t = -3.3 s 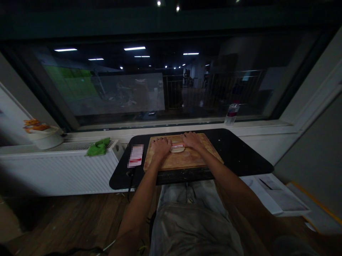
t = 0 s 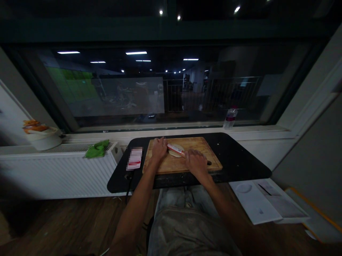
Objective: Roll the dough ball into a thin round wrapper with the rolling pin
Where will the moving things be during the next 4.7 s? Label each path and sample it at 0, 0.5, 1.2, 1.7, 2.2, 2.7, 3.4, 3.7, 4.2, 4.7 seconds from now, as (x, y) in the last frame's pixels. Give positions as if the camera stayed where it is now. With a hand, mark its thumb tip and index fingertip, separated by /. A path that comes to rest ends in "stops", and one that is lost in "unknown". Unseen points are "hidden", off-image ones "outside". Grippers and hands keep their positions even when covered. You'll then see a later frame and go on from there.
right hand: (187, 152)/(188, 153) (187, 149)/(188, 153) (186, 150)/(186, 150) (188, 147)/(189, 146) (189, 144)/(193, 143) (193, 136)/(194, 139) (192, 134)/(194, 136) (192, 133)/(194, 136) (190, 135)/(192, 138) (184, 141)/(187, 143)

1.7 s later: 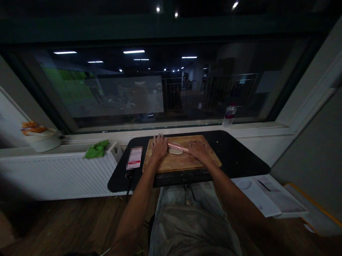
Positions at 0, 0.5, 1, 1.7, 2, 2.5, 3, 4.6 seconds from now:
right hand: (188, 146)/(189, 145) (189, 143)/(192, 142) (192, 134)/(193, 137) (191, 132)/(193, 134) (191, 132)/(193, 134) (190, 134)/(191, 136) (184, 140)/(186, 141) (187, 140)/(187, 141)

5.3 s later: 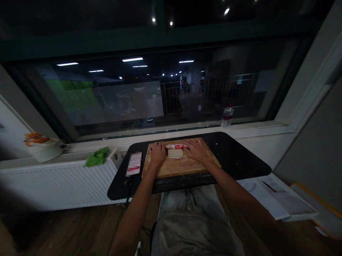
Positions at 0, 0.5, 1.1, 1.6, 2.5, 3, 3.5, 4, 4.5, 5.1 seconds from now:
wooden rolling pin with red and white label: (175, 146) (179, 140) (178, 141) (179, 142) (175, 151) (175, 153) (174, 153) (174, 150) (174, 147) (175, 152)
left hand: (162, 143)/(163, 143) (170, 147)/(170, 145) (174, 151)/(172, 149) (171, 150)/(169, 152) (154, 145)/(153, 142) (155, 146)/(157, 146) (158, 146)/(159, 145) (159, 144)/(159, 143) (158, 143)/(159, 143) (160, 151)/(160, 153)
right hand: (185, 148)/(182, 143) (187, 143)/(187, 139) (187, 144)/(186, 140) (187, 145)/(185, 141) (186, 147)/(186, 151) (188, 148)/(186, 151) (186, 145)/(184, 144) (186, 143)/(185, 142) (186, 141)/(183, 142) (187, 148)/(185, 149)

